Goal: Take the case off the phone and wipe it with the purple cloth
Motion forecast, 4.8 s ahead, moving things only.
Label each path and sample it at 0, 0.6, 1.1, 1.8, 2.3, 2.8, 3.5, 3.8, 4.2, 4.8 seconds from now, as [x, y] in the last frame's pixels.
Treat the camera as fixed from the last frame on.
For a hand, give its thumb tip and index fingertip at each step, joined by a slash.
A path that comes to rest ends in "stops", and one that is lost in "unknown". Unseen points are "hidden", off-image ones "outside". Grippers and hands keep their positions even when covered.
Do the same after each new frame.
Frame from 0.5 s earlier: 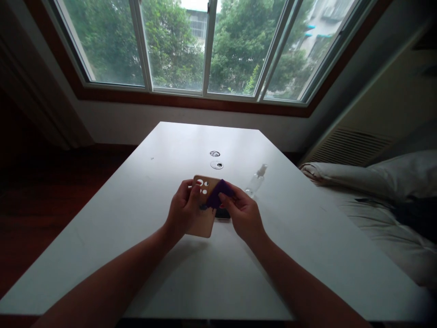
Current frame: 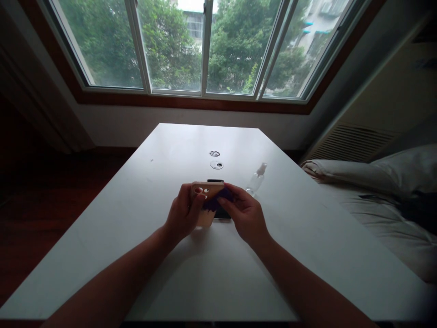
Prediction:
purple cloth: [218, 199] [213, 207] [219, 201] [217, 202] [216, 203] [217, 202] [222, 200] [221, 200] [220, 200] [222, 197]
left hand: [201, 196]/[197, 194] [198, 196]/[198, 185] [201, 198]/[204, 188] [200, 197]/[204, 187] [199, 196]/[202, 186] [198, 195]/[197, 184] [210, 203]/[210, 198] [210, 202]/[213, 201] [209, 202]/[211, 202] [193, 188]/[193, 194]
right hand: [221, 201]/[222, 184] [212, 211]/[210, 197] [222, 204]/[221, 187] [220, 203]/[218, 190] [217, 206]/[216, 191] [220, 204]/[219, 191] [226, 202]/[219, 189] [225, 203]/[217, 190] [224, 204]/[216, 191] [226, 198]/[221, 187]

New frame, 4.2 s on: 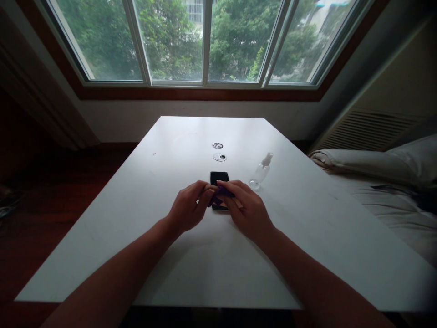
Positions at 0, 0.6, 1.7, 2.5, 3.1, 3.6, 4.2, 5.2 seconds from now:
tan phone case: [211, 193] [211, 190] [216, 195] [211, 182] [209, 193] [206, 191] [213, 190] [216, 193]
purple cloth: [223, 192] [225, 189] [225, 193] [227, 184] [224, 191] [216, 198] [225, 191] [227, 189]
left hand: [211, 194]/[213, 194] [194, 181]/[194, 186] [214, 193]/[217, 187] [197, 181]/[197, 178] [205, 190]/[200, 185] [195, 178]/[195, 184] [205, 186]/[201, 180] [210, 193]/[206, 181]
right hand: [226, 196]/[217, 182] [229, 190]/[223, 178] [228, 193]/[221, 185] [230, 186]/[230, 173] [227, 193]/[227, 176] [217, 199]/[215, 186] [225, 195]/[224, 181] [228, 192]/[228, 178]

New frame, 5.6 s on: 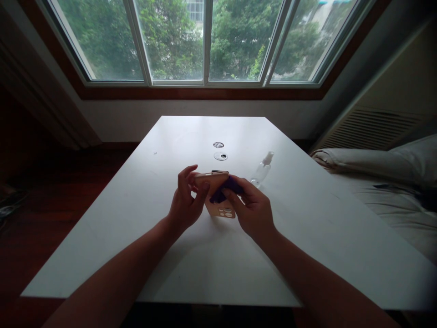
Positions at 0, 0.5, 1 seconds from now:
left hand: [207, 188]/[196, 169] [202, 185]/[197, 172] [203, 188]/[207, 179]
right hand: [226, 193]/[226, 176] [221, 196]/[219, 182] [226, 195]/[225, 180]

